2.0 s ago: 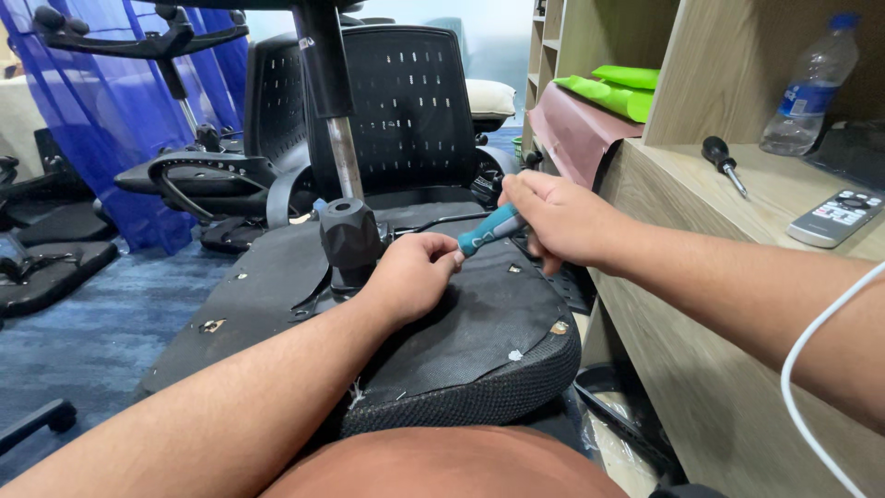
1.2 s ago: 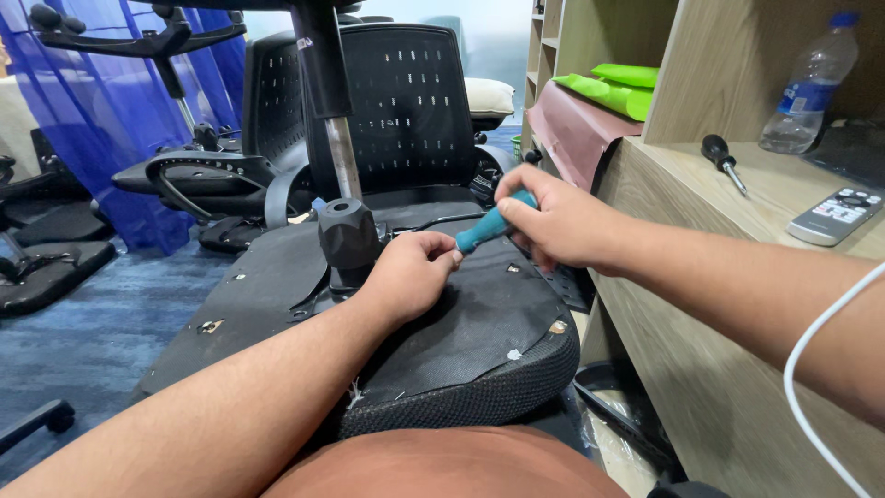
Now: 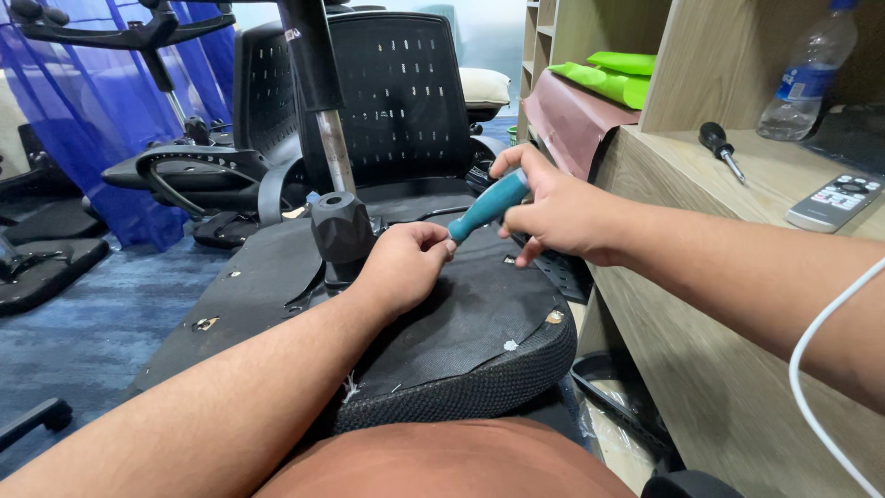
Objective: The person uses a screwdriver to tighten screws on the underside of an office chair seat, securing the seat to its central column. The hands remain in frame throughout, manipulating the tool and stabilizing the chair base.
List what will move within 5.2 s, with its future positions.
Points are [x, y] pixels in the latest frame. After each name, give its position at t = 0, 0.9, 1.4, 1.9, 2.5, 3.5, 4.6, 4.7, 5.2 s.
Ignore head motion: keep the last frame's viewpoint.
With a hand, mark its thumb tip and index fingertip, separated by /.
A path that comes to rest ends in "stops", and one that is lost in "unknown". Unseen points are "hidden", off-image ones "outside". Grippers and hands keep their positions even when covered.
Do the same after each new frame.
teal-handled screwdriver: [473, 219] [469, 215] [466, 219] [447, 202] [470, 218] stops
left hand: [453, 246]/[454, 252] [453, 245]/[455, 250] [454, 247]/[456, 252] [435, 236]/[440, 233] [440, 253]/[446, 248] stops
right hand: [503, 217]/[493, 178] [499, 208]/[492, 170] [489, 180]/[489, 179] [456, 144]/[469, 130] [491, 164]/[517, 153] [496, 158]/[505, 166] [501, 177]/[506, 184] [494, 164]/[506, 173] [499, 185]/[514, 169]

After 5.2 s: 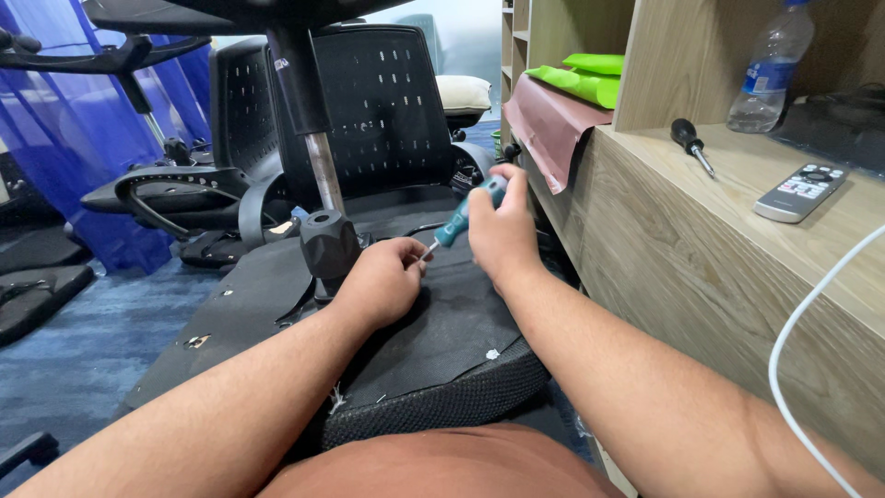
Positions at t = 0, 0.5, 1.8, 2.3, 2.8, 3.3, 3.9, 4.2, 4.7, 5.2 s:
teal-handled screwdriver: [452, 227] [454, 227] [435, 195] [292, 117] [233, 230] [231, 237] [226, 257] stops
left hand: [424, 264]/[427, 258] [425, 266]/[428, 260] [449, 220]/[432, 162] [298, 127]/[235, 68] [220, 196]/[163, 165] [204, 197]/[172, 200] [190, 212]/[160, 217] [184, 204]/[161, 222] [175, 202]/[162, 225] [171, 207]/[154, 223]
right hand: [478, 194]/[493, 177] [477, 195]/[490, 173] [453, 187]/[467, 131] [422, 201]/[422, 157] [419, 202]/[407, 176] [405, 217]/[398, 218] [387, 259]/[387, 258] [387, 257]/[389, 257] [405, 295]/[398, 287] [370, 274]/[385, 267]

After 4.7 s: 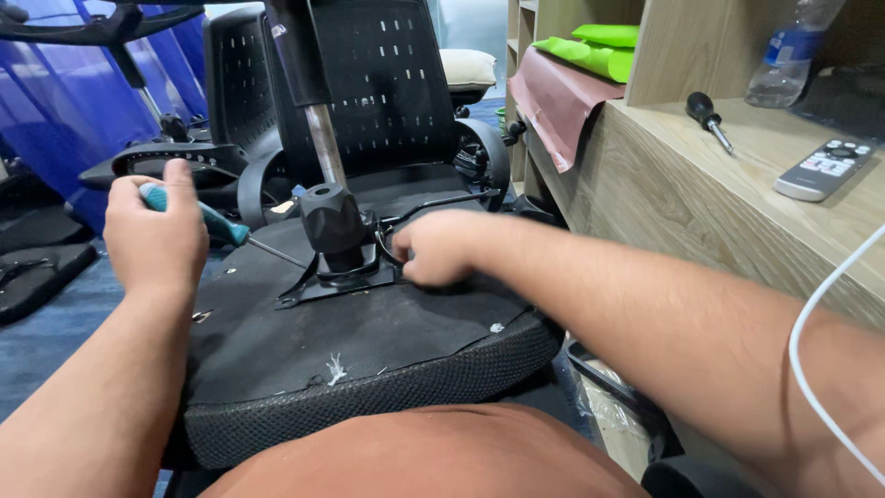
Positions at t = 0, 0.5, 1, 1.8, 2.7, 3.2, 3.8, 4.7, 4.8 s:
left hand: [178, 173]/[164, 196] [173, 178]/[156, 194] [161, 182]/[153, 191] [184, 196]/[148, 198] [182, 193]/[161, 204] [178, 187]/[158, 206] [173, 199]/[153, 203] [181, 198]/[156, 208] [180, 196]/[156, 210]
right hand: [411, 271]/[404, 264] [376, 249]/[391, 243] [368, 252]/[395, 251] stops

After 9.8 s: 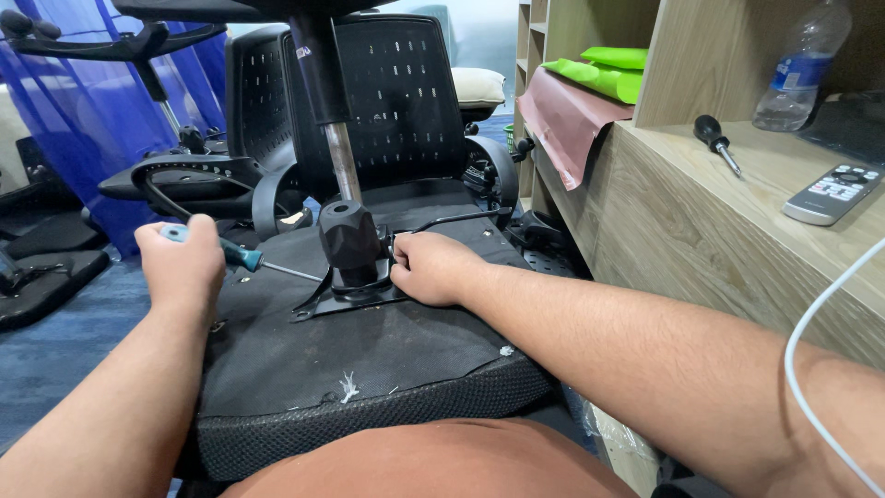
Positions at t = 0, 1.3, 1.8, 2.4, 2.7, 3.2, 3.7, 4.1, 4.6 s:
left hand: [207, 218]/[181, 221] [194, 207]/[183, 208] [205, 200]/[189, 210] [198, 214]/[177, 218] [208, 210]/[177, 226] [199, 217]/[178, 231] [211, 225]/[180, 234] [211, 222]/[177, 235] [199, 226]/[178, 231]

